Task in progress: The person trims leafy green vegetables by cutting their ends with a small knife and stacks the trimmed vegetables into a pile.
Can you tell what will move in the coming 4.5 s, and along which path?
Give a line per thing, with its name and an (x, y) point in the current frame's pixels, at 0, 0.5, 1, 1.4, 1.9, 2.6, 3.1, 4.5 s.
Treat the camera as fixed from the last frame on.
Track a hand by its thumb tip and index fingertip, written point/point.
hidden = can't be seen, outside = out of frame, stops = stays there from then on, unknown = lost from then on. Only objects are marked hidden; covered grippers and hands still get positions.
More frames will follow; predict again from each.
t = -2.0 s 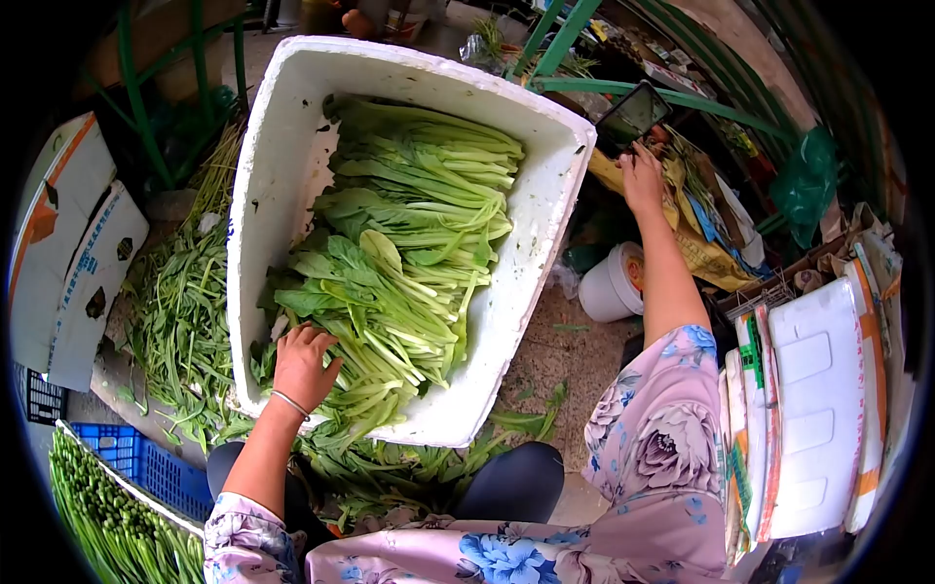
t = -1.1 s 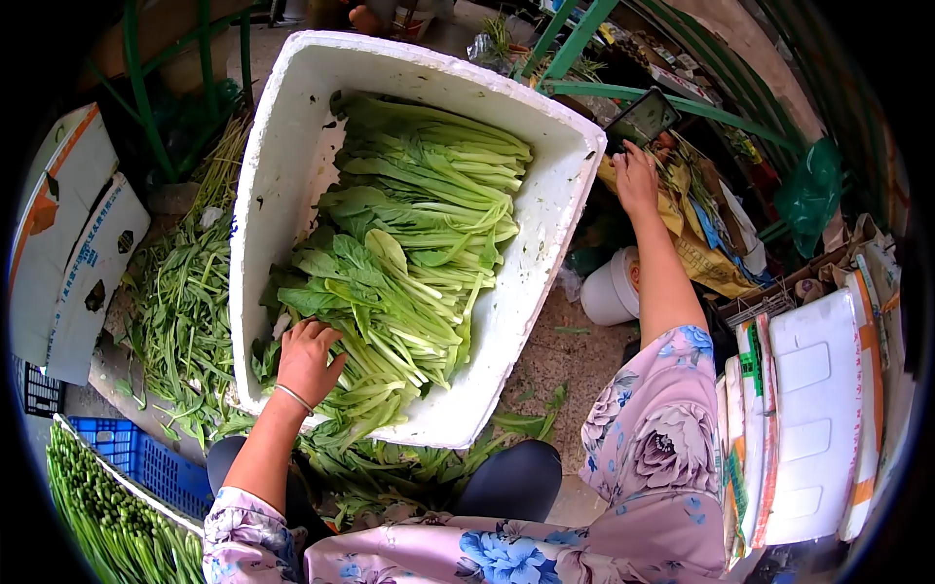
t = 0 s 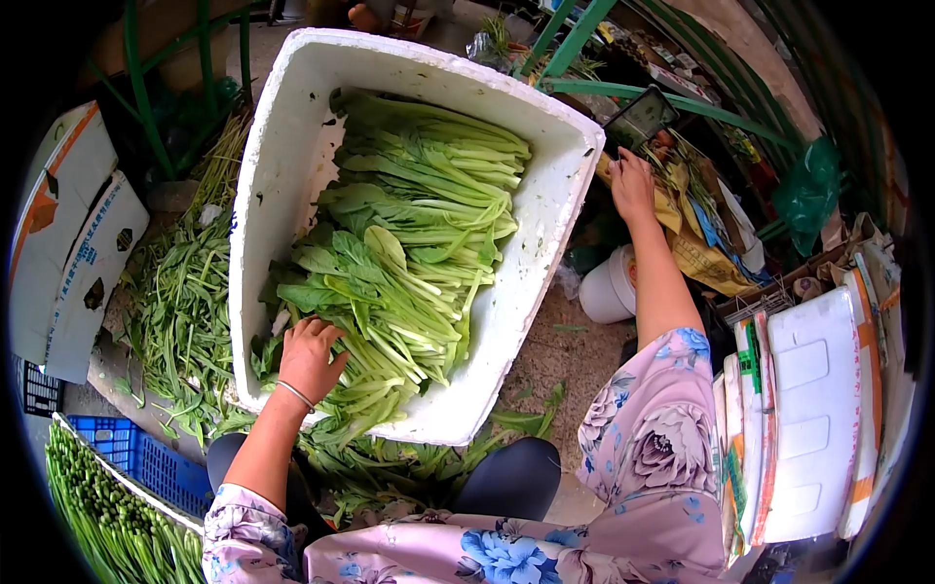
small green-handled knife: hidden (634, 194) (467, 344) (483, 363) (455, 478) (419, 522) (424, 523) (423, 491)
bunch of leafy green stalks: hidden hidden hidden (347, 403) (338, 430) (329, 485) (334, 489) (325, 483)

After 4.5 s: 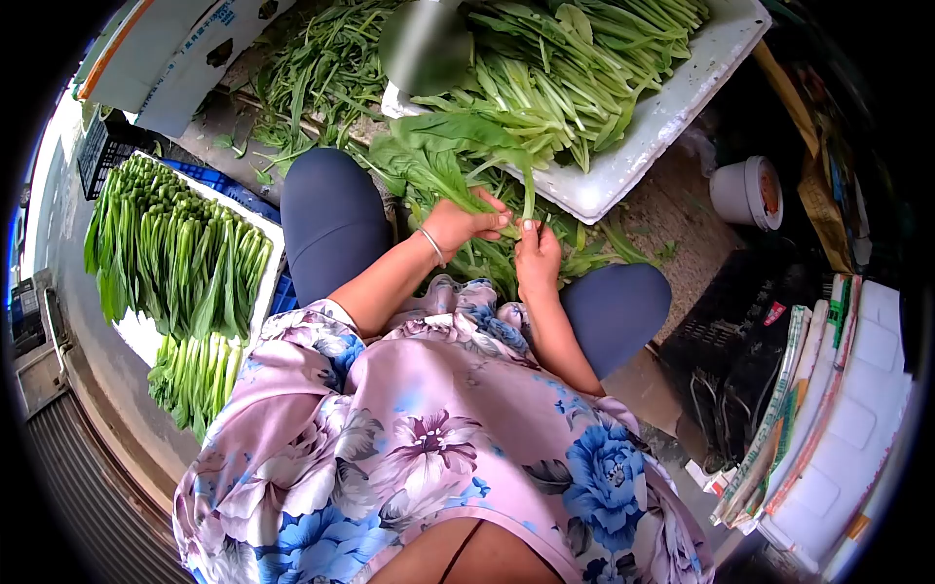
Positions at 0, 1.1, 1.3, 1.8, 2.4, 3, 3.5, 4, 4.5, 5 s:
small green-handled knife: (538, 234) (559, 164) (582, 185) (575, 225) (520, 249) (514, 237) (515, 248) (508, 272) (519, 264) (531, 253)
left hand: (504, 218)/(501, 211) (485, 213)/(487, 203) (488, 215)/(490, 203) (504, 208)/(507, 200) (503, 211)/(503, 197) (497, 223)/(494, 216) (498, 222)/(492, 214) (486, 205)/(485, 198) (482, 207)/(482, 190) (476, 188)/(486, 195)
right hand: (523, 223)/(515, 226) (570, 126)/(568, 139) (591, 153)/(585, 167) (570, 199)/(572, 209) (536, 220)/(516, 215) (496, 238)/(506, 224) (504, 234)/(503, 230) (502, 239)/(499, 242) (542, 165)/(557, 154) (538, 157)/(541, 157)

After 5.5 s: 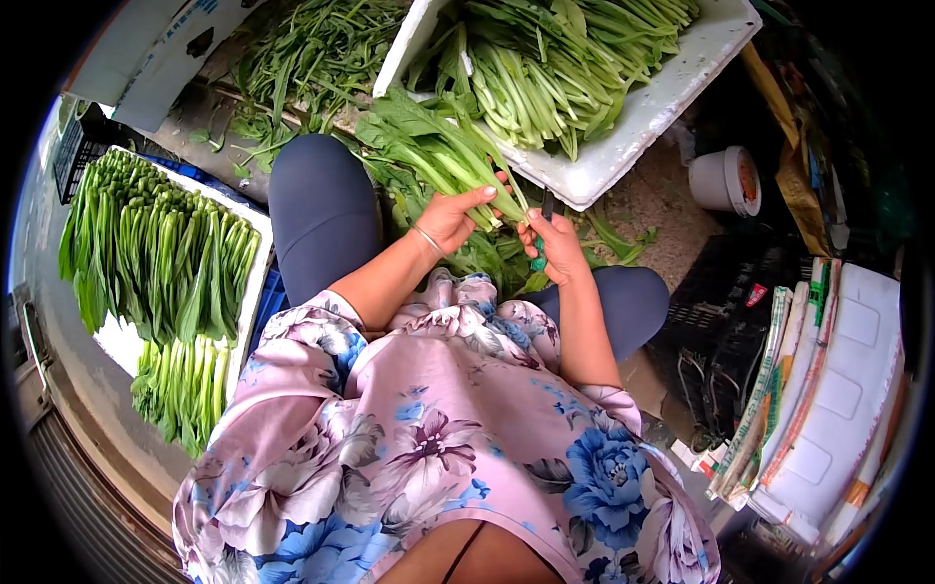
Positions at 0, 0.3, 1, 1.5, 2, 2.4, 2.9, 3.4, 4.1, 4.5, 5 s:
small green-handled knife: (544, 228) (525, 238) (504, 261) (513, 249) (506, 248) (489, 253) (494, 260) (499, 230) (532, 148) (561, 78) (566, 207)
bunch of leafy green stalks: (438, 164) (435, 167) (430, 161) (397, 170) (433, 159) (428, 176) (419, 169) (410, 162) (406, 147) (417, 153) (460, 165)
left hand: (492, 191)/(492, 168) (486, 189)/(481, 165) (478, 188)/(471, 184) (444, 174)/(448, 171) (480, 185)/(478, 184) (459, 180)/(463, 183) (462, 177)/(461, 178) (459, 180)/(461, 177) (455, 152)/(460, 149) (470, 158)/(469, 161) (499, 180)/(510, 186)
right hand: (532, 207)/(526, 219) (543, 206)/(522, 216) (504, 226)/(498, 236) (521, 212)/(502, 215) (506, 219)/(494, 226) (502, 214)/(485, 212) (503, 230)/(491, 238) (492, 234)/(491, 234) (454, 39)/(471, 33) (531, 57)/(542, 41) (546, 193)/(551, 180)

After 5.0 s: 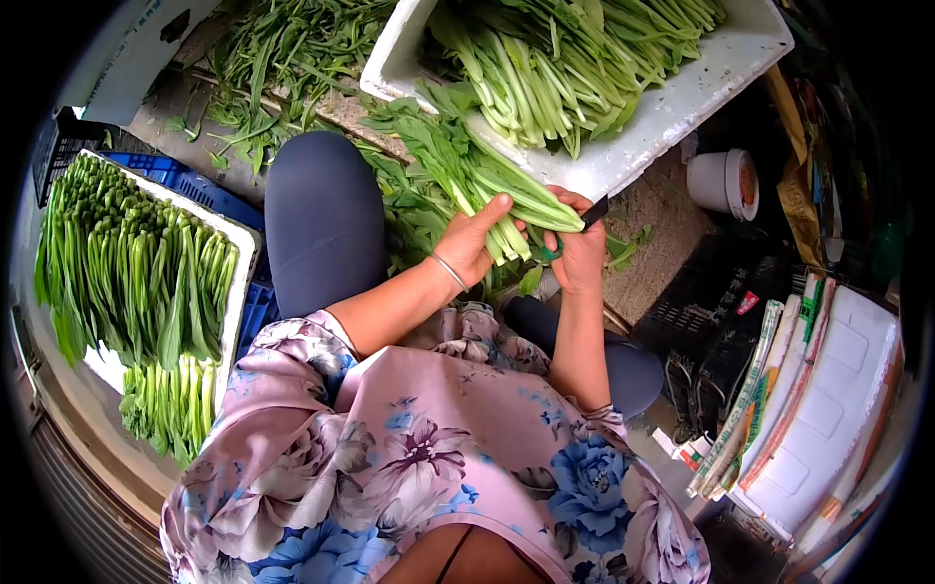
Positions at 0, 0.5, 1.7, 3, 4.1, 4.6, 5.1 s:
small green-handled knife: (574, 228) (566, 288) (518, 234) (613, 227) (516, 278) (517, 241) (554, 129)
bunch of leafy green stalks: (460, 175) (493, 195) (423, 155) (429, 181) (421, 187) (417, 178) (414, 177)
left hand: (504, 195)/(514, 199) (524, 200)/(539, 204) (478, 191)/(486, 181) (462, 174)/(465, 176) (465, 192)/(461, 195) (469, 195)/(467, 197) (452, 181)/(452, 183)
right hand: (554, 210)/(561, 197) (592, 266)/(571, 236) (506, 225)/(514, 207) (580, 204)/(590, 196) (530, 237)/(515, 242) (500, 216)/(497, 216) (542, 127)/(547, 117)

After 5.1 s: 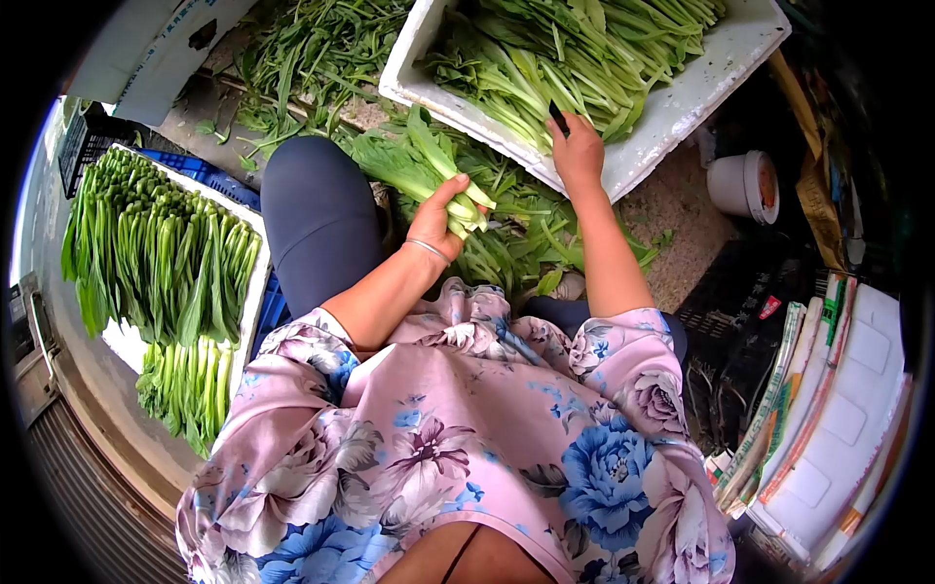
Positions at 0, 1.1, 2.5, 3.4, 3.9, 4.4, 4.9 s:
small green-handled knife: (562, 127) (536, 257) (539, 247) (493, 247) (491, 241) (487, 246) (499, 253)
bunch of leafy green stalks: (427, 172) (452, 166) (453, 167) (114, 385) (158, 359) (161, 365) (158, 373)
left hand: (462, 176)/(463, 179) (476, 174)/(484, 169) (500, 214)/(511, 197) (111, 361)/(110, 361) (139, 339)/(161, 350) (138, 347)/(151, 346) (142, 280)/(138, 265)
right hand: (551, 126)/(556, 116) (562, 232)/(541, 224) (524, 223)/(516, 227) (475, 201)/(467, 203) (473, 205)/(466, 208) (470, 206)/(463, 208) (500, 208)/(487, 208)

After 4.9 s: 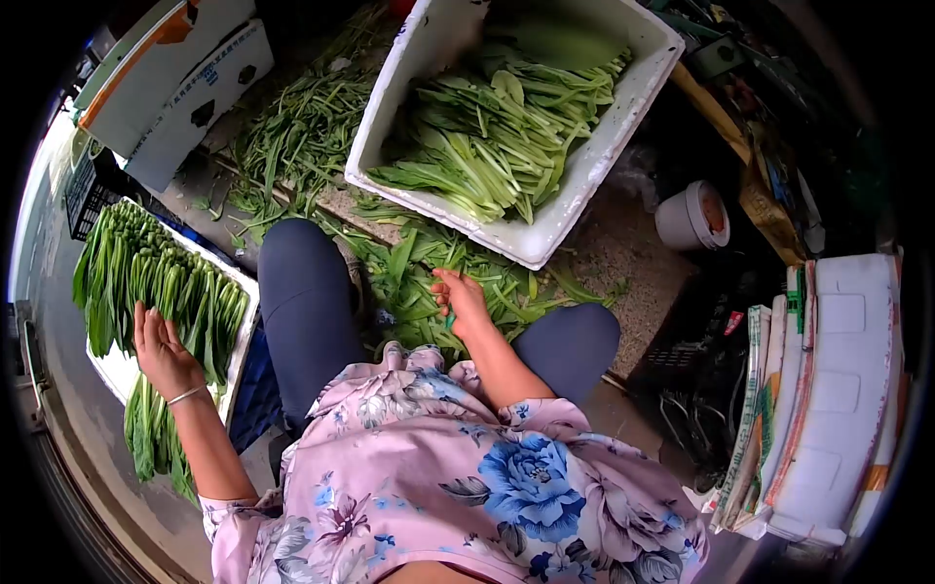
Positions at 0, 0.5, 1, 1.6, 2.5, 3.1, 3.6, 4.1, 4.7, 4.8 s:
small green-handled knife: (451, 310) (682, 190) (709, 87) (723, 76) (707, 77) (690, 87) (709, 80) (703, 87) (568, 131) (558, 139)
left hand: (149, 312)/(145, 302) (443, 195)/(445, 178) (450, 189)/(451, 168) unknown
right hand: (448, 269)/(438, 272) (680, 169)/(664, 172) (701, 79)/(701, 81) (715, 66)/(711, 66) (699, 75)/(700, 78) (683, 85)/(686, 89) (702, 77)/(704, 81) (697, 79)/(699, 82) (560, 127)/(568, 120) (551, 137)/(560, 130)

